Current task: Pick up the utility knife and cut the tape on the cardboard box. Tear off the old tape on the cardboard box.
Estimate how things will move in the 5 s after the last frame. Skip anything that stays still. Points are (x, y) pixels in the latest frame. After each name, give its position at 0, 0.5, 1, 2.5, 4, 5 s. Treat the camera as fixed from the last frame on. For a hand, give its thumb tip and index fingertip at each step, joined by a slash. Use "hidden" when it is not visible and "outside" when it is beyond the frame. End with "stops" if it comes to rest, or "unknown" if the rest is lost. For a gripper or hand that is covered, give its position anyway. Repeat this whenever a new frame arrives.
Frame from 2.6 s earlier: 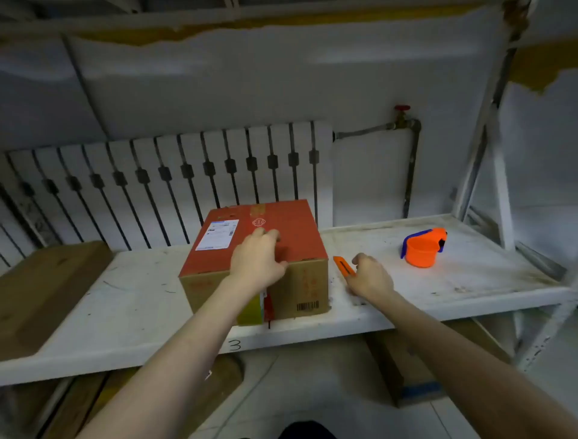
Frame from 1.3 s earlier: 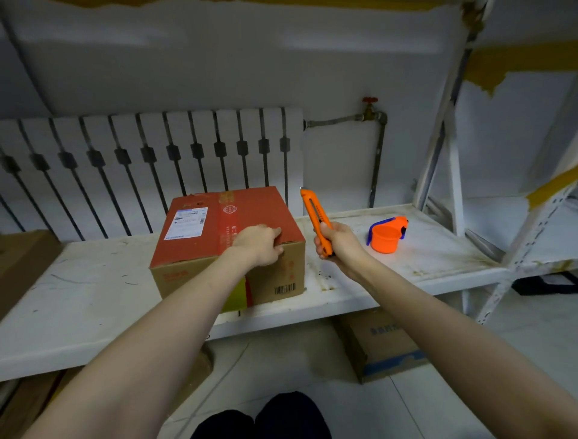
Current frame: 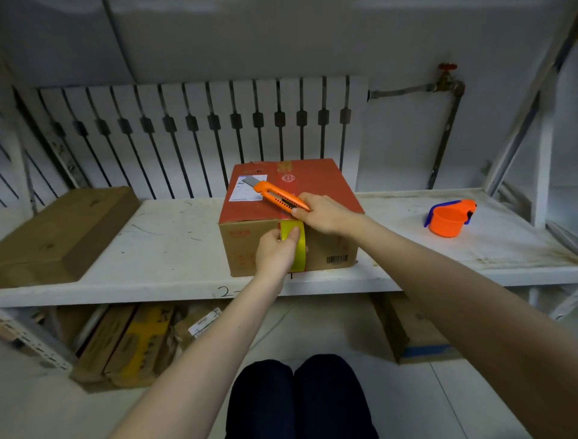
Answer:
orange utility knife: (280, 196) (273, 204) (313, 233) (317, 196) stops
yellowish roll of clear tape: (294, 245) (291, 285) (295, 289) (287, 286) (253, 196) (239, 197)
left hand: (295, 224)/(300, 237) (297, 257)/(292, 259) (297, 258)/(295, 259) (293, 256)/(292, 259) (252, 210)/(252, 182) (288, 221)/(285, 211)
right hand: (290, 208)/(293, 208) (289, 215)/(293, 215) (327, 232)/(327, 224) (307, 225)/(315, 241) (295, 228)/(297, 239) (294, 228)/(295, 244)

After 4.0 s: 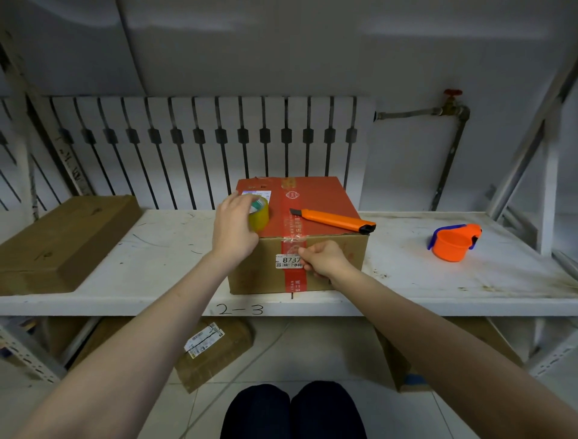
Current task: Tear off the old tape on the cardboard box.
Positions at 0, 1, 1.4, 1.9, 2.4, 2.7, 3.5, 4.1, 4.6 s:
yellowish roll of clear tape: (257, 214) (243, 213) stops
left hand: (256, 227)/(257, 199) (291, 240)/(289, 230) (291, 242)/(289, 231) (289, 240)/(288, 232) (286, 253)/(289, 235) (290, 244)/(289, 232) (285, 247)/(287, 231) (279, 242)/(289, 227) (285, 235)/(288, 230)
right hand: (299, 248)/(301, 259) (297, 248)/(298, 263) (299, 250)/(298, 256) (296, 238)/(300, 230) (301, 253)/(308, 239) (297, 243)/(304, 234) (298, 243)/(302, 233) (304, 247)/(303, 233) (290, 257)/(306, 235)

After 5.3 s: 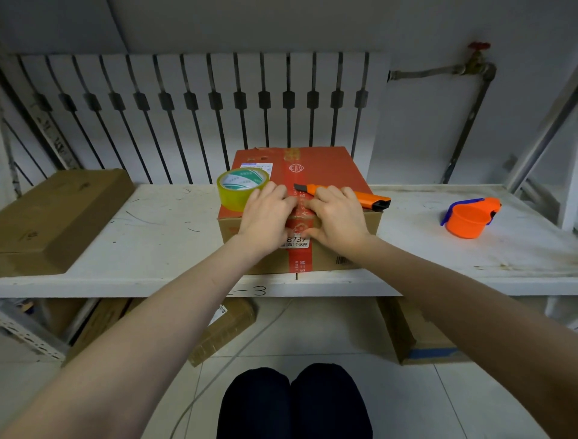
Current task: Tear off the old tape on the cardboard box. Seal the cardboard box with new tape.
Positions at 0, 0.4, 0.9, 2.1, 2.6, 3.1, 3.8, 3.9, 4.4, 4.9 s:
yellowish roll of clear tape: (242, 188) (242, 188) (242, 188) (242, 188) (242, 188) (242, 188) (265, 179) (277, 173) (293, 164) (294, 165)
left hand: (291, 226)/(295, 200) (296, 219)/(293, 203) (297, 228)/(291, 200) (291, 223)/(292, 202) (293, 224)/(290, 200) (291, 222)/(291, 203) (268, 190)/(258, 172) (279, 184)/(269, 166) (300, 175)/(295, 162) (302, 188)/(298, 179)
right hand: (303, 237)/(312, 211) (296, 220)/(308, 208) (293, 226)/(296, 196) (300, 215)/(301, 205) (301, 227)/(302, 204) (302, 228)/(304, 204) (310, 187)/(297, 174) (315, 179)/(305, 158) (313, 152)/(310, 131) (323, 142)/(318, 124)

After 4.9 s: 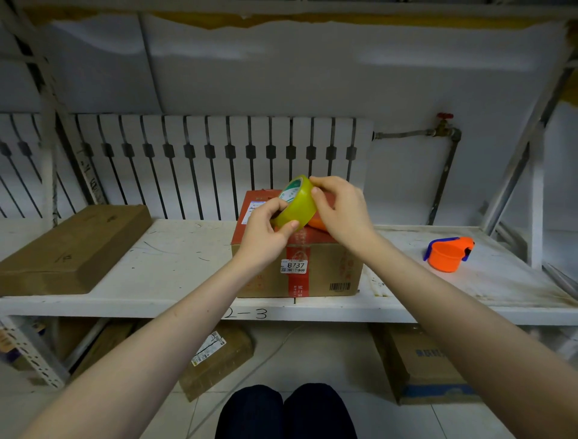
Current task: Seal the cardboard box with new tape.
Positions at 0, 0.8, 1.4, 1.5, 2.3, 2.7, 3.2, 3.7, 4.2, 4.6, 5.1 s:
yellowish roll of clear tape: (294, 203) (298, 212) (297, 230) (299, 232) (306, 236) (309, 227) (309, 228) (312, 237) (307, 241) (308, 234) (312, 238)
left hand: (300, 219)/(297, 213) (285, 231)/(286, 227) (294, 214)/(293, 211) (292, 224)/(298, 216) (292, 225)/(296, 223) (295, 220)/(309, 227) (296, 224)/(316, 233) (304, 234)/(318, 233) (300, 237)/(322, 229) (303, 221)/(314, 220) (302, 229)/(317, 229)
right hand: (315, 186)/(312, 174) (309, 219)/(304, 192) (311, 215)/(305, 190) (315, 215)/(308, 192) (320, 221)/(312, 199) (327, 210)/(318, 196) (327, 215)/(314, 209) (324, 231)/(312, 233) (316, 235)/(306, 238) (316, 231)/(306, 230) (318, 233)/(309, 232)

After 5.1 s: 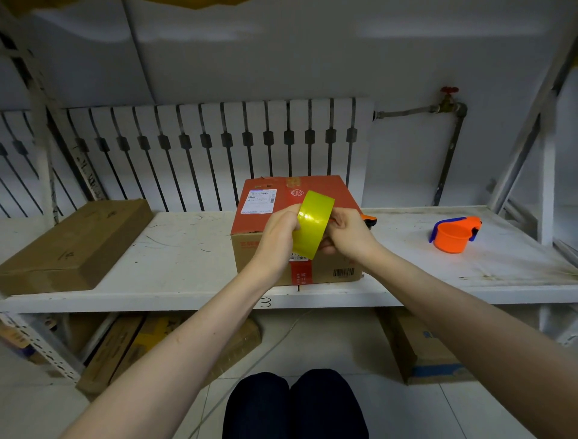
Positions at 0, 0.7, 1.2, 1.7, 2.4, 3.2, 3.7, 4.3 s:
yellowish roll of clear tape: (312, 224) (308, 218) (317, 214) (301, 223) (297, 217) (283, 203) (281, 191) (284, 201)
left hand: (300, 215)/(315, 215) (300, 207)/(313, 201) (323, 232)/(322, 219) (314, 235)/(305, 219) (305, 222)/(295, 221) (288, 201)/(282, 193) (280, 203)/(275, 187) (275, 194)/(282, 169)
right hand: (318, 219)/(309, 218) (318, 213)/(308, 215) (316, 216)/(305, 215) (311, 215)/(310, 209) (312, 206)/(315, 214) (308, 162)/(305, 171) (305, 156)/(301, 161) (304, 149)/(300, 151)

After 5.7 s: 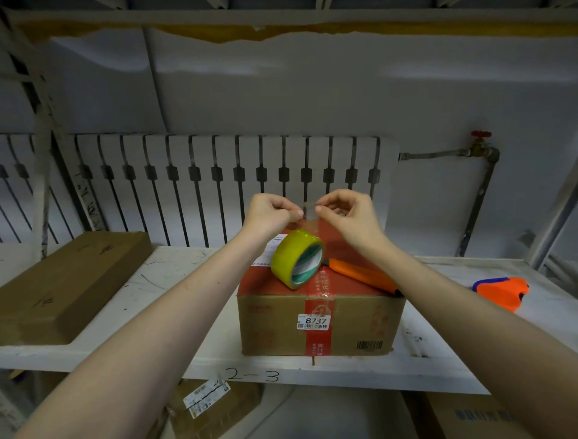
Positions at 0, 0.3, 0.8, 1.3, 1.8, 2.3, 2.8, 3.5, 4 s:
yellowish roll of clear tape: (297, 259) (307, 246) (301, 252) (302, 247) (307, 245) (307, 245) (303, 247) (294, 253) (295, 251)
left hand: (302, 213)/(303, 214) (302, 211)/(304, 207) (293, 218)/(303, 212) (302, 198)/(305, 201) (305, 210)/(308, 205) (306, 208)/(307, 204) (303, 201)/(304, 200) (297, 204)/(298, 205) (309, 255)/(308, 253)
right hand: (316, 209)/(317, 205) (315, 200)/(315, 193) (312, 205)/(308, 199) (315, 204)/(308, 201) (320, 205)/(312, 199) (321, 205)/(314, 196) (320, 188)/(315, 194) (305, 202)/(304, 201) (298, 217)/(296, 216)

